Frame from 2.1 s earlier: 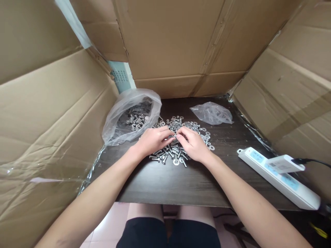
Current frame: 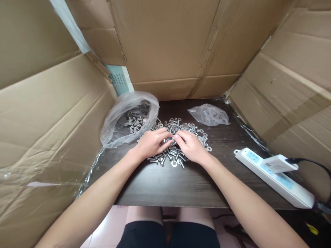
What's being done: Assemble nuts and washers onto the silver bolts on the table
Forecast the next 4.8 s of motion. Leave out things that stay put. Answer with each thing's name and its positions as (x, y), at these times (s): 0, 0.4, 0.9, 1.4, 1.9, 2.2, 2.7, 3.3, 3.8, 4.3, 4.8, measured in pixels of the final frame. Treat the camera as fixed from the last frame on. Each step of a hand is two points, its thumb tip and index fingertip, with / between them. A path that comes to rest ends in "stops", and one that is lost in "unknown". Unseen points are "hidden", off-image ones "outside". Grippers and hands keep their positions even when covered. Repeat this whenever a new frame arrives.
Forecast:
silver bolt: (172, 138) (172, 138) (172, 137) (172, 138) (172, 138) (172, 138) (172, 138) (173, 136) (151, 121) (139, 118) hidden
small silver nut: (174, 137) (174, 138) (174, 137) (174, 137) (174, 137) (174, 138) (174, 138) (174, 136) (152, 120) (140, 118) hidden
left hand: (172, 141)/(171, 138) (172, 141)/(170, 138) (172, 140)/(170, 137) (172, 141)/(171, 137) (173, 140)/(171, 137) (173, 141)/(171, 137) (172, 139)/(170, 137) (174, 140)/(174, 134) (150, 123)/(148, 121) (139, 120)/(139, 114) (164, 140)/(166, 139)
right hand: (175, 135)/(181, 143) (175, 136)/(176, 142) (175, 134)/(177, 142) (175, 135)/(178, 142) (175, 137)/(177, 142) (176, 138)/(178, 141) (174, 136)/(177, 142) (175, 136)/(178, 143) (181, 129)/(180, 139) (180, 135)/(178, 138) (176, 143)/(172, 144)

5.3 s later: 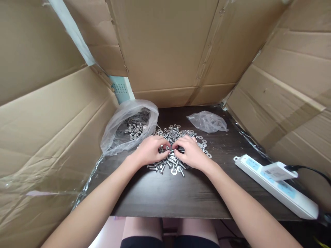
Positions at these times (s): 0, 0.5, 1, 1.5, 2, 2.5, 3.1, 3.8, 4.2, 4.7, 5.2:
silver bolt: (169, 149) (170, 142) (168, 151) (168, 152) (167, 147) (168, 145) (169, 142) (170, 142) (173, 141) (170, 140) (171, 142)
small silver washer: hidden hidden hidden hidden hidden (176, 151) (173, 142) (173, 143) (176, 141) (172, 140) (172, 142)
left hand: (168, 152)/(170, 149) (170, 146)/(173, 138) (164, 152)/(170, 152) (164, 152)/(171, 153) (164, 147)/(169, 146) (165, 145)/(171, 145) (172, 144)/(171, 137) (171, 143)/(171, 142) (173, 144)/(174, 138) stops
right hand: (175, 150)/(173, 151) (175, 145)/(174, 141) (179, 147)/(171, 149) (177, 151)/(175, 150) (177, 151)/(176, 151) (178, 152)/(177, 151) (174, 142)/(173, 140) (172, 146)/(173, 141) (173, 145)/(176, 140) (173, 144)/(171, 140) (176, 143)/(173, 142)

